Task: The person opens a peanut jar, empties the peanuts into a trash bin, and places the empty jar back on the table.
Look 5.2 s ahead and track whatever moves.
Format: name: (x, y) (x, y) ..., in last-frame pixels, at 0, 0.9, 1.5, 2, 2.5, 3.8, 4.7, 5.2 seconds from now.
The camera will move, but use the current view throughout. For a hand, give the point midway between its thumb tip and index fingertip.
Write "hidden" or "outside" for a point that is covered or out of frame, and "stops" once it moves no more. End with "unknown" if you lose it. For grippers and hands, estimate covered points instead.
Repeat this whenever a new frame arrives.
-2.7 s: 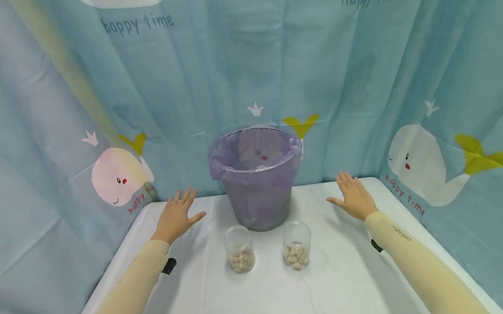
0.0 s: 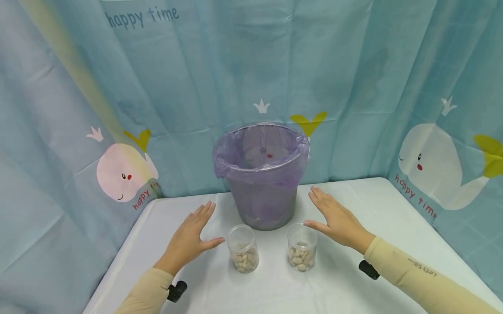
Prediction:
left hand: (213, 224) (217, 237) (218, 245) (223, 250) (228, 252) (238, 251) stops
right hand: (304, 210) (284, 222) (264, 233) (248, 238) (243, 237) (237, 238) stops

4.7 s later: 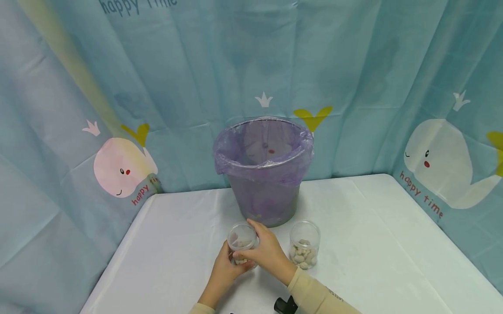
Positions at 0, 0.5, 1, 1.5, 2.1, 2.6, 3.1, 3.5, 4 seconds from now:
clear plastic peanut jar: (244, 248) (244, 248) (247, 242) (249, 238) (252, 234) stops
clear plastic jar lid: (242, 237) (243, 238) (248, 230) (256, 225) (262, 222) (267, 221) stops
left hand: (240, 250) (241, 250) (241, 245) (243, 241) (245, 237) stops
right hand: (236, 237) (236, 237) (243, 230) (250, 225) (258, 223) (261, 221) stops

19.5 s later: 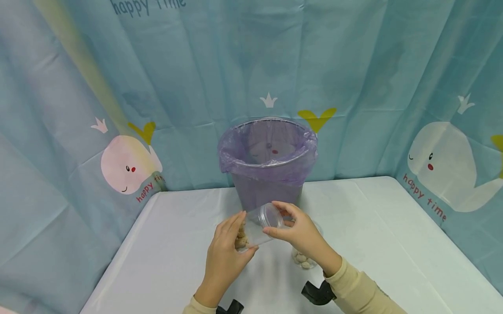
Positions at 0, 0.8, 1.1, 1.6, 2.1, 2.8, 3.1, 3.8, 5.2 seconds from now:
clear plastic peanut jar: (255, 227) (254, 227) (253, 227) (250, 226) (242, 226) (229, 221) (225, 218) (220, 215) (218, 217)
clear plastic jar lid: (271, 218) (271, 218) (271, 217) (272, 216) (271, 217) (266, 224) (264, 226) (260, 234) (256, 246)
right hand: (263, 216) (262, 216) (262, 216) (263, 214) (262, 216) (255, 225) (253, 227) (248, 235) (247, 247)

